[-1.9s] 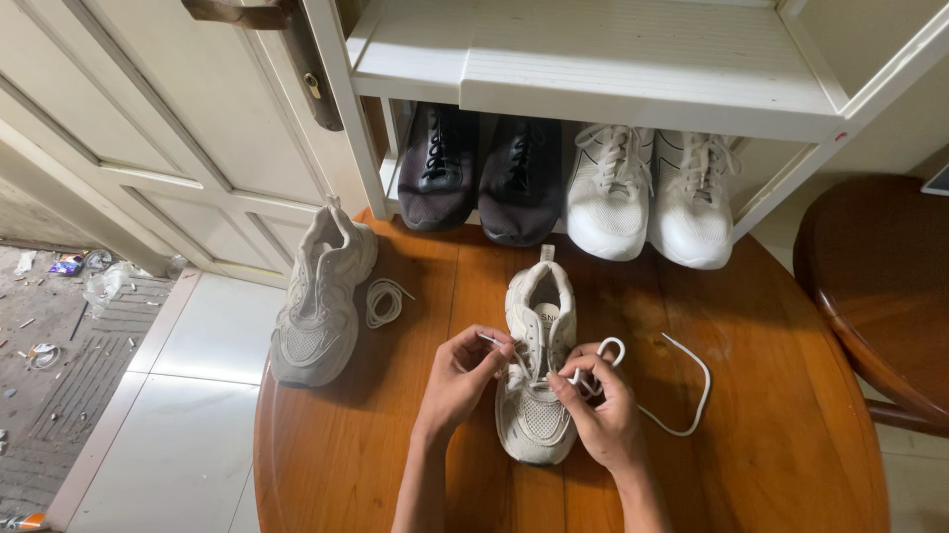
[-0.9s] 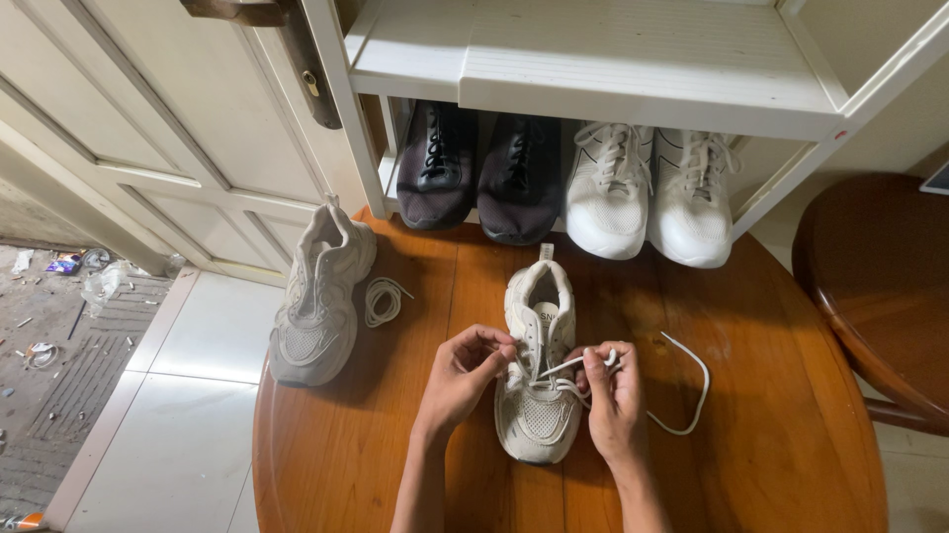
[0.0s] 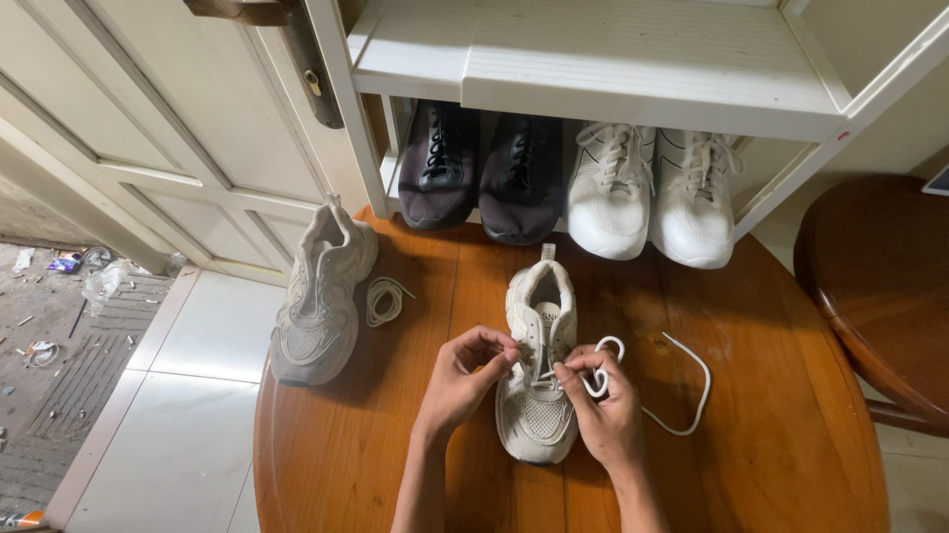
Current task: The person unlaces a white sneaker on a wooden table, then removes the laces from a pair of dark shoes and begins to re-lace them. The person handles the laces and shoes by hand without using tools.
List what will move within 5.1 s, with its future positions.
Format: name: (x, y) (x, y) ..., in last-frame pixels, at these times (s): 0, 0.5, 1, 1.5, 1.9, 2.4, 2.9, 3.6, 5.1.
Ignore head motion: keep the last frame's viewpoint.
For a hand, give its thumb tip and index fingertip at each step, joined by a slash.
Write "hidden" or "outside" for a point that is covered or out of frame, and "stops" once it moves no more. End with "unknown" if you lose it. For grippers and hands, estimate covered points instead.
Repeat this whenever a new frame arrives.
white shoelace: (589, 379) (584, 371) (589, 369) (611, 389) (586, 387) (567, 386) stops
left hand: (514, 356)/(515, 350) (518, 360)/(519, 355) (529, 370)/(529, 367) (539, 392)/(537, 376) (527, 384)/(525, 382) (524, 381)/(522, 377) (542, 387)/(545, 369) (532, 383)/(529, 372) (537, 386)/(543, 355)
right hand: (563, 375)/(566, 375) (588, 357)/(584, 359) (620, 351)/(616, 352) (655, 371)/(709, 376) (605, 366)/(613, 349) (587, 376)/(581, 384) (587, 376)/(578, 390) (609, 365)/(585, 377) (587, 360)/(579, 359)

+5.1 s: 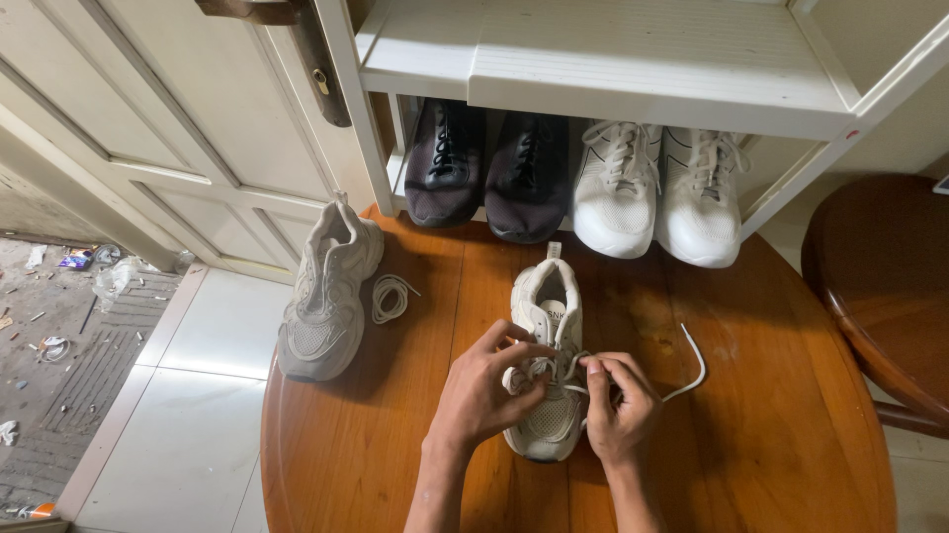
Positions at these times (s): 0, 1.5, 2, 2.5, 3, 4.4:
left hand: (543, 385)/(550, 355) (540, 380)/(542, 366) (532, 364)/(526, 368) (508, 339)/(509, 341) (542, 372)/(539, 367) (539, 376)/(539, 360)

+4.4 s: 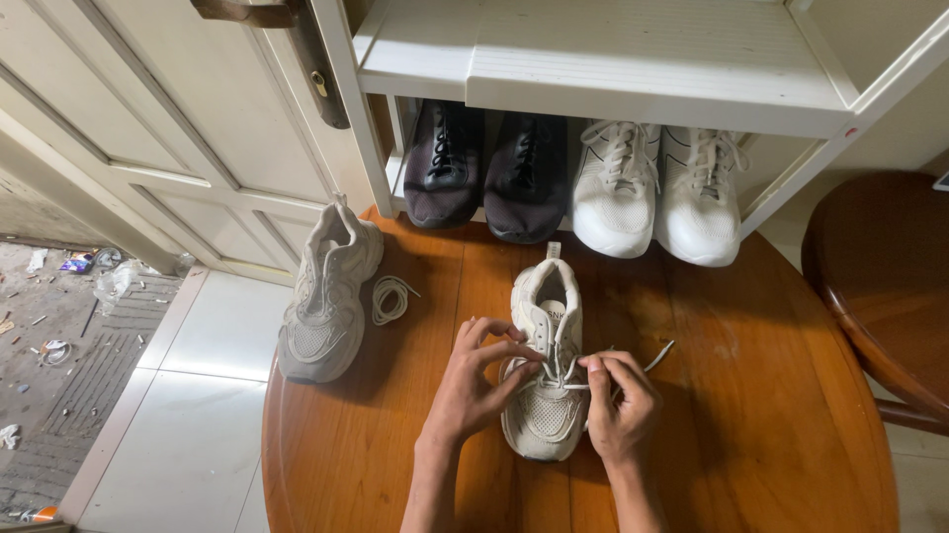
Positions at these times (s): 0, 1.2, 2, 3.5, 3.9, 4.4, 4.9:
left hand: (537, 373)/(536, 357) (525, 349)/(514, 327) (526, 358)/(521, 347) (530, 362)/(525, 352) (504, 338)/(504, 313) (529, 366)/(533, 345) (532, 353)/(527, 344)

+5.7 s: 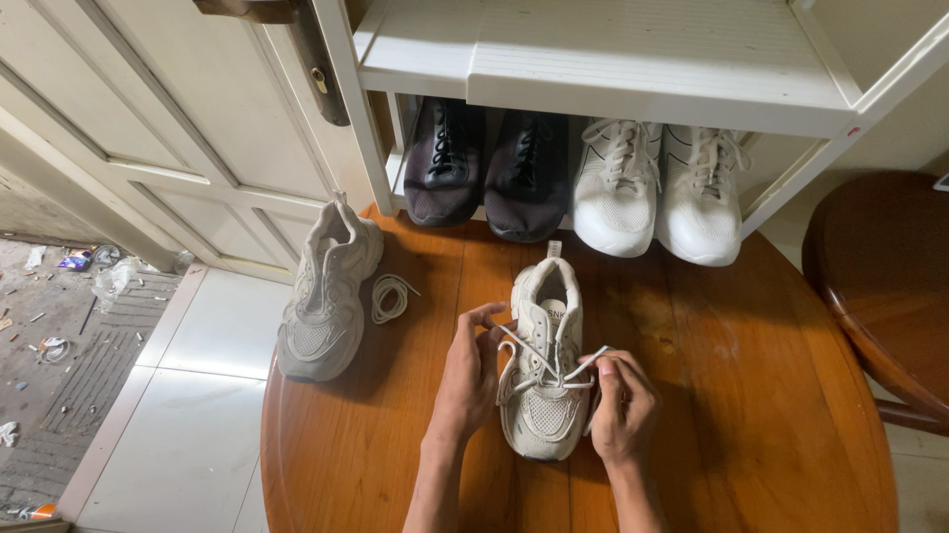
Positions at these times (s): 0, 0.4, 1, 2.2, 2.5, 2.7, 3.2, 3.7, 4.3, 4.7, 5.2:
white shoelace: (549, 373) (555, 378) (553, 376) (535, 368) (521, 372) (516, 376) (514, 384) (535, 381) (550, 375) (556, 373) (561, 371)
left hand: (499, 332)/(500, 311) (521, 377)/(541, 356) (534, 376)/(539, 356) (472, 322)/(493, 328) (440, 317)/(463, 326) (452, 311)/(469, 307) (507, 340)/(500, 301) (534, 363)/(523, 318) (544, 386)/(533, 334) (543, 390)/(548, 366) (546, 383)/(548, 367)
right hand: (610, 364)/(588, 361) (610, 363)/(588, 361) (610, 363)/(588, 361) (608, 363)/(586, 363) (608, 362)/(588, 364) (598, 367)/(588, 354) (542, 396)/(550, 381) (547, 388)/(549, 388) (578, 369)/(570, 364) (584, 367)/(575, 363) (563, 380)/(562, 361)

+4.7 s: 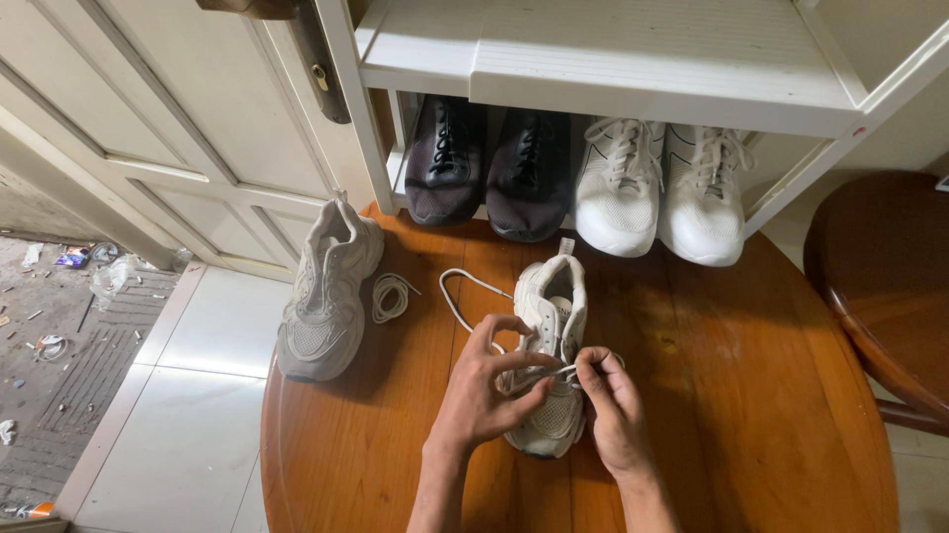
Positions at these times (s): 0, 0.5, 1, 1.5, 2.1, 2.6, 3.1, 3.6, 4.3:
left hand: (545, 388)/(550, 364) (548, 382)/(550, 365) (569, 377)/(572, 360) (553, 394)/(542, 344) (540, 396)/(527, 345) (525, 385)/(515, 372) (522, 376)/(516, 371) stops
right hand: (586, 366)/(577, 361) (565, 378)/(564, 360) (576, 390)/(572, 367) (546, 383)/(551, 374) (590, 359)/(587, 358) (565, 375)/(570, 352) (541, 379)/(554, 376) (572, 364)/(574, 363) (588, 360)/(600, 336)

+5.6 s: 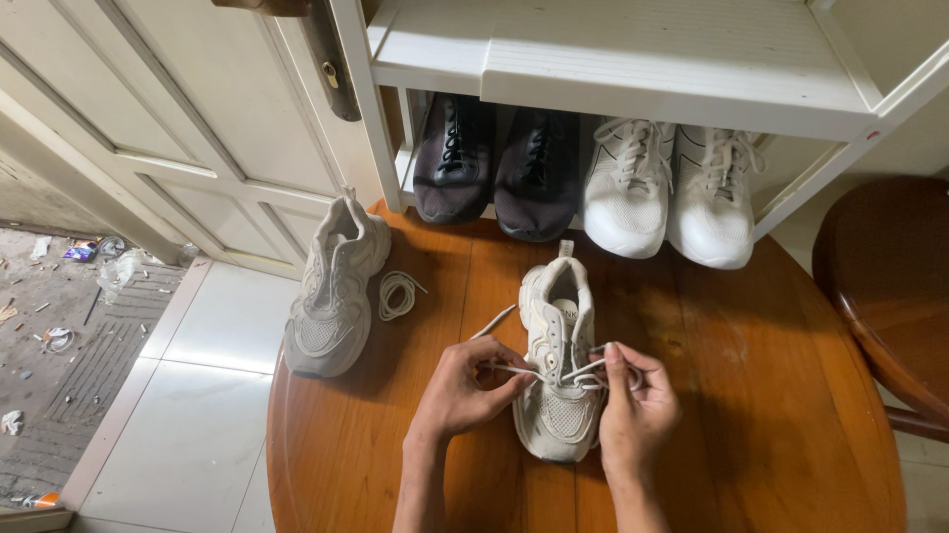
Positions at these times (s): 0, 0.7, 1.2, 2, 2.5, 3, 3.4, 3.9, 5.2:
right hand: (612, 355)/(614, 351) (607, 368)/(601, 356) (588, 372)/(588, 368) (640, 353)/(637, 351) (575, 378)/(579, 355) (563, 378)/(577, 380) (599, 366)/(602, 365) (646, 354)/(647, 356) (558, 381)/(571, 376)

